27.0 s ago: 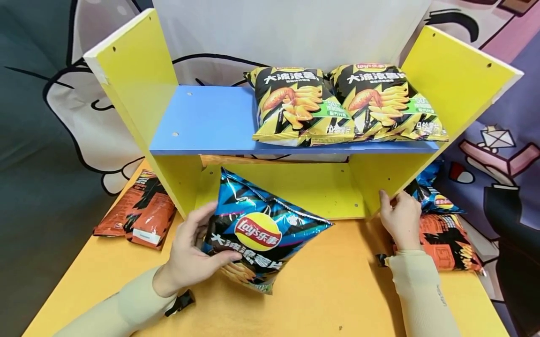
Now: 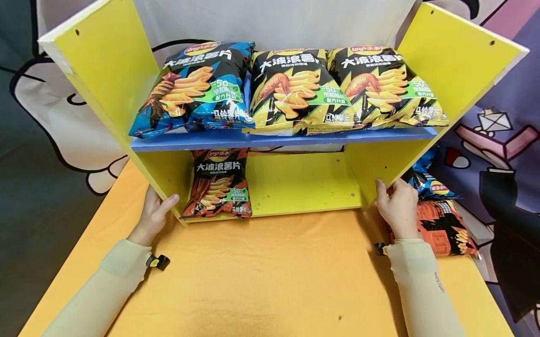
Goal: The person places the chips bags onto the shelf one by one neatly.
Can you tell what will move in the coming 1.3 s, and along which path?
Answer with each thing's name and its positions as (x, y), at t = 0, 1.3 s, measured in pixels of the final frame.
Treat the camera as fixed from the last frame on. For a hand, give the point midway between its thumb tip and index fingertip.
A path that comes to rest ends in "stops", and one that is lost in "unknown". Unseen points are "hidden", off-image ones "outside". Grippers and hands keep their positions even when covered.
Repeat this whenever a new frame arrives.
left hand: (172, 181) (177, 191)
right hand: (381, 181) (408, 217)

